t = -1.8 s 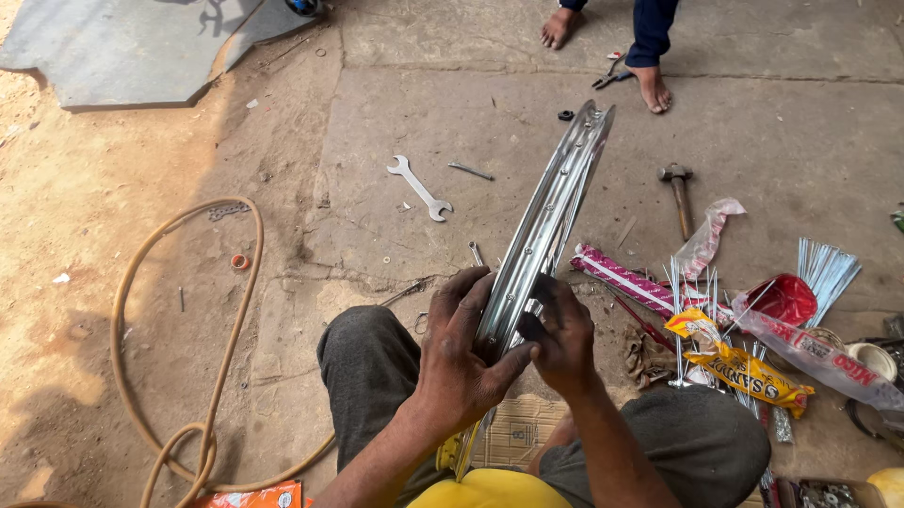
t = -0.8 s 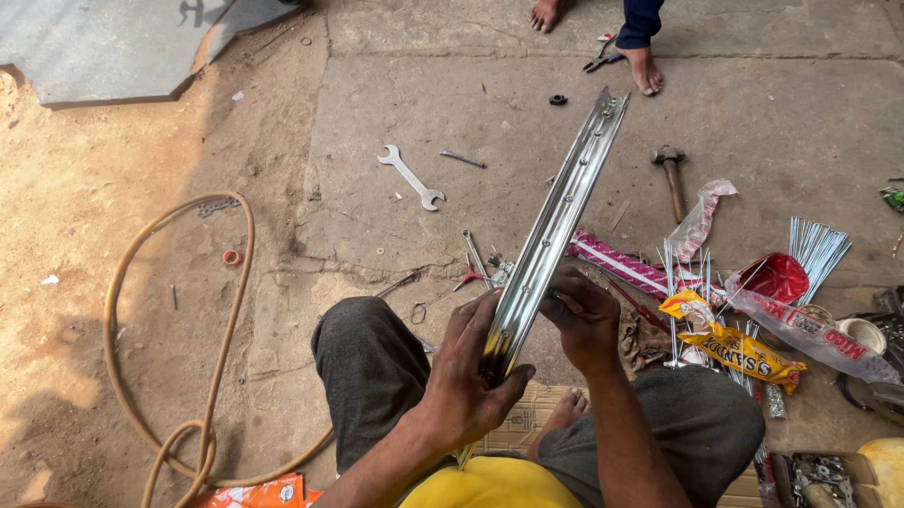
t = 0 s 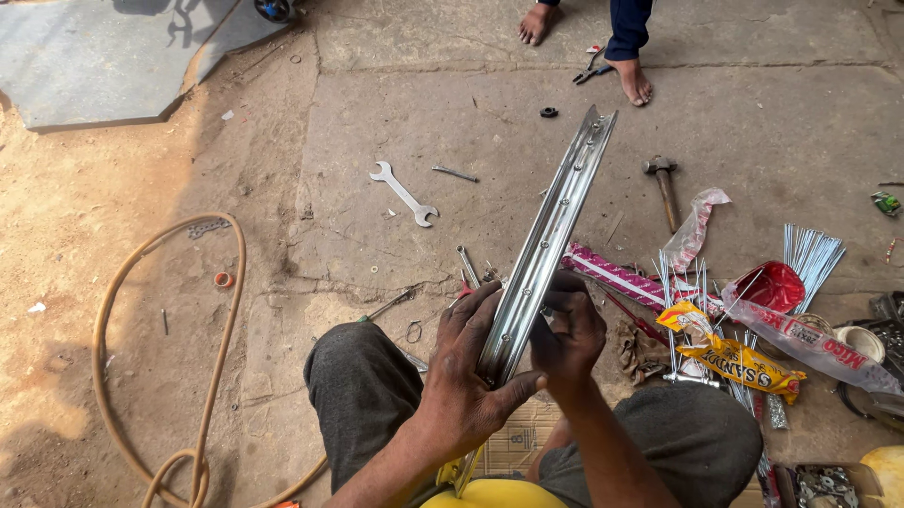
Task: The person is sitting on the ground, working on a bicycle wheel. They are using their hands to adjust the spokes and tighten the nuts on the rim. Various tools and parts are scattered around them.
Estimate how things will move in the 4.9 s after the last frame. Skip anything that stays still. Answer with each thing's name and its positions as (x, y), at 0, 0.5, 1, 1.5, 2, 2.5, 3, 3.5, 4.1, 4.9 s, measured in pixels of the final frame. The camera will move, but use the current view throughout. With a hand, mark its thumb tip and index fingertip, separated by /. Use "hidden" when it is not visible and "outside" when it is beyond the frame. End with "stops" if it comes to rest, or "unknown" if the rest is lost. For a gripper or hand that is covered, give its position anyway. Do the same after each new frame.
silver spoked bicycle wheel: (538, 261) (533, 250) (529, 253) (531, 255) (537, 260) (514, 261) (517, 259) (511, 266) (532, 272) (540, 264)
left hand: (549, 382)/(503, 289) (541, 370)/(497, 285) (542, 385)/(491, 289) (544, 382)/(491, 284) (539, 401)/(484, 310) (510, 370)/(473, 307) (531, 379)/(475, 292) (531, 385)/(487, 291) (547, 404)/(501, 300) (515, 387)/(494, 311)
right hand: (526, 304)/(539, 294) (515, 336)/(518, 318) (493, 333)/(508, 306) (529, 333)/(513, 304) (487, 334)/(483, 320) (510, 334)/(516, 323) (511, 331)/(503, 302) (516, 340)/(507, 323) (525, 336)/(513, 315) (531, 340)/(541, 328)

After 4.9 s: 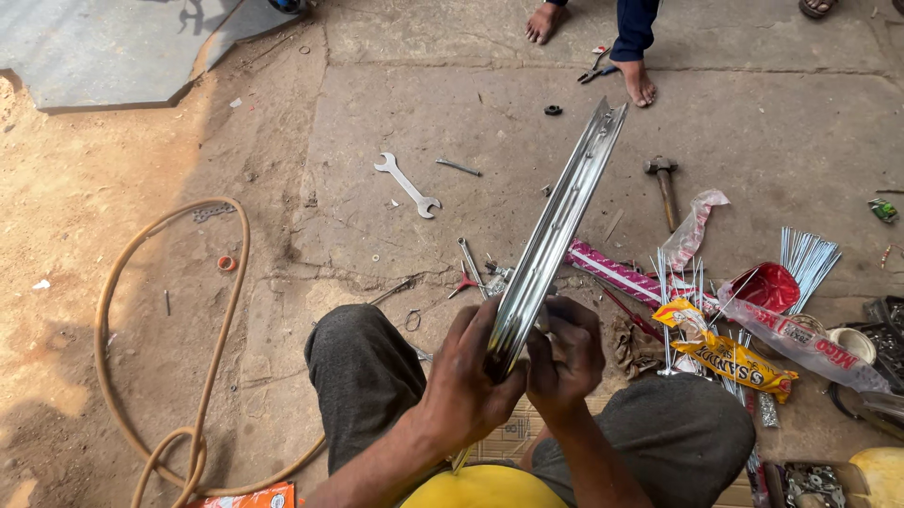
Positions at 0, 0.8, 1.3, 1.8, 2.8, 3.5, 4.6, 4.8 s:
silver spoked bicycle wheel: (544, 251) (518, 249) (519, 247) (521, 251) (523, 258) (541, 258) (541, 248) (539, 243)
left hand: (514, 370)/(496, 295) (530, 349)/(479, 261) (532, 355)/(479, 269) (527, 362)/(476, 277) (533, 391)/(492, 289) (547, 387)/(505, 289) (554, 355)/(503, 265) (555, 364)/(506, 268)
right hand: (531, 326)/(542, 314) (508, 314)/(511, 293) (515, 291)/(496, 275) (501, 298)/(506, 284) (492, 327)/(515, 301) (514, 323)/(527, 282) (540, 301)/(520, 287) (517, 309)/(530, 295)

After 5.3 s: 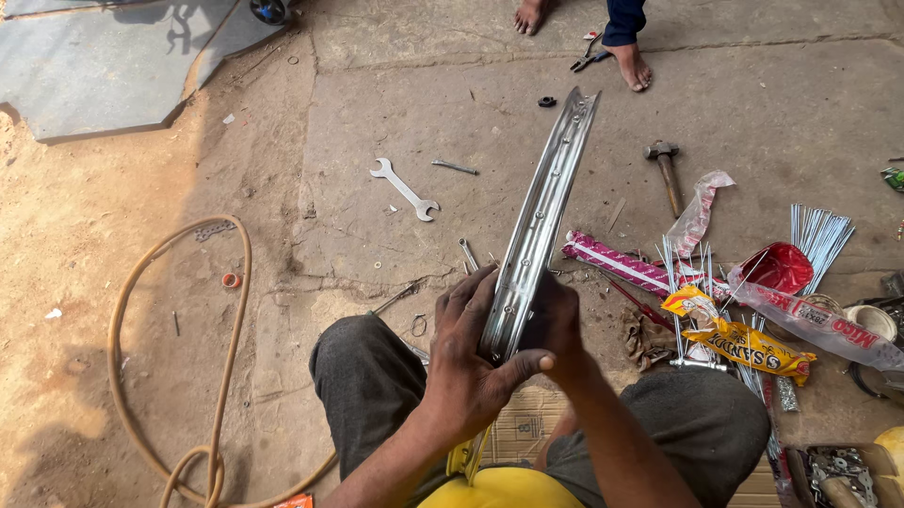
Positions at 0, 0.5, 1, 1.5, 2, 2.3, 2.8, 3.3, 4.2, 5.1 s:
silver spoked bicycle wheel: (530, 247) (521, 247) (525, 248) (517, 243) (526, 249) (525, 246) (523, 244) (526, 249) (511, 249) (509, 250)
left hand: (551, 363)/(495, 266) (541, 359)/(488, 265) (545, 360)/(492, 270) (508, 364)/(463, 305) (539, 355)/(483, 279) (542, 368)/(485, 281) (539, 362)/(487, 280) (543, 368)/(493, 281) (523, 350)/(470, 270) (530, 360)/(476, 269)
right hand: (522, 317)/(517, 272) (529, 311)/(523, 286) (498, 301)/(504, 273) (510, 312)/(516, 293) (508, 288)/(513, 275) (503, 271)/(513, 260) (534, 288)/(511, 260) (500, 279)/(489, 278) (539, 306)/(533, 285) (504, 329)/(494, 304)

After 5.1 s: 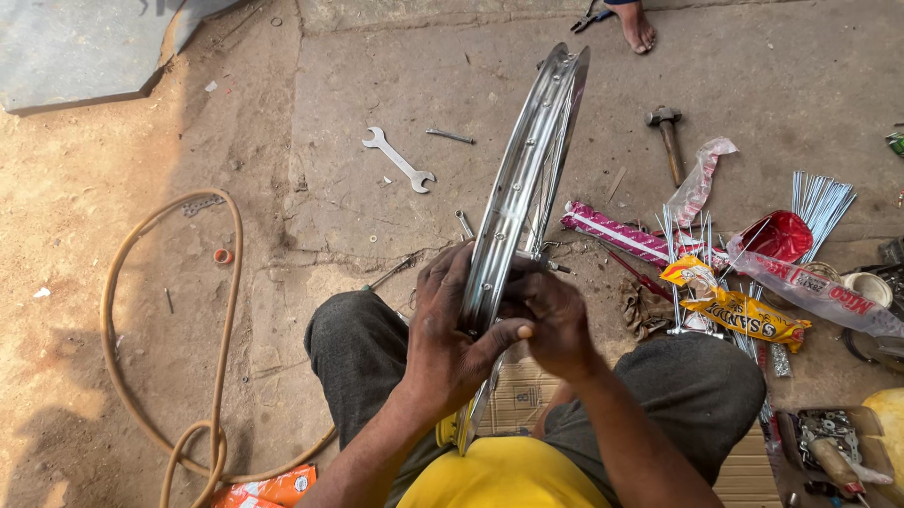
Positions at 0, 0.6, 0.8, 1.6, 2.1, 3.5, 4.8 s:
silver spoked bicycle wheel: (508, 223) (531, 229) (531, 229) (534, 214) (527, 215) (530, 227) (540, 234)
left hand: (531, 336)/(474, 244) (553, 355)/(500, 257) (557, 354)/(500, 259) (545, 324)/(490, 250) (551, 346)/(487, 249) (550, 348)/(496, 266) (536, 371)/(485, 300)
right hand: (504, 305)/(494, 279) (522, 307)/(507, 284) (515, 293)/(530, 284) (522, 277)/(521, 265) (506, 304)/(517, 266) (527, 277)/(527, 235) (549, 268)/(529, 231)

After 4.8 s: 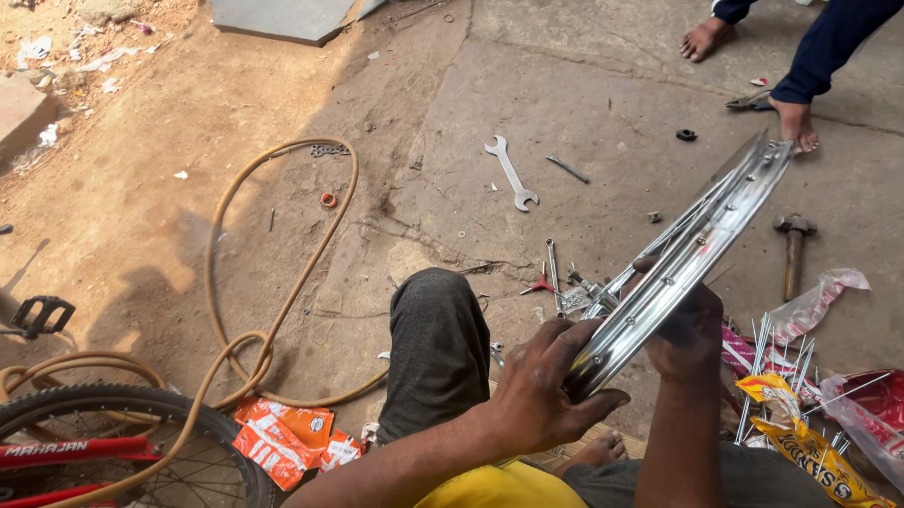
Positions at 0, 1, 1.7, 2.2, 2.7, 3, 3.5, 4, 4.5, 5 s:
silver spoked bicycle wheel: (672, 275) (653, 259) (636, 254) (636, 252) (643, 257) (649, 258) (660, 260) (640, 255) (649, 252) (654, 260)
left hand: (625, 403)/(594, 318) (625, 363)/(603, 282) (635, 367)/(599, 263) (635, 370)/(604, 266) (646, 370)/(606, 265) (648, 383)/(618, 272) (613, 396)/(587, 312) (630, 354)/(608, 263) (640, 374)/(603, 265) (646, 387)/(613, 274)
right hand: (664, 312)/(653, 270) (668, 288)/(686, 280) (613, 325)/(603, 282) (589, 323)/(600, 294) (570, 309)/(600, 283) (619, 327)/(620, 294) (627, 314)/(641, 307) (623, 294)/(620, 276) (609, 297)/(625, 281) (594, 310)/(607, 277)

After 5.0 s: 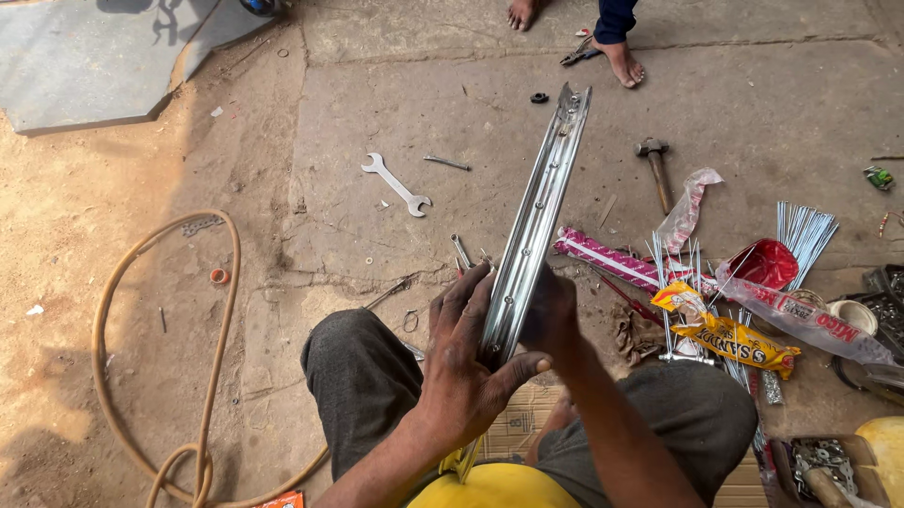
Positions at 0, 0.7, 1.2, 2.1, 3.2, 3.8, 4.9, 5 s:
left hand: (549, 370)/(492, 274) (545, 367)/(495, 273) (540, 376)/(486, 279) (536, 384)/(483, 290) (537, 348)/(488, 256) (539, 363)/(498, 261) (551, 368)/(506, 269) (549, 367)/(500, 266)
right hand: (497, 308)/(499, 273) (529, 299)/(524, 277) (528, 301)/(517, 290) (493, 303)/(485, 284) (524, 307)/(519, 282) (483, 313)/(505, 299) (504, 325)/(521, 311) (499, 327)/(508, 295)

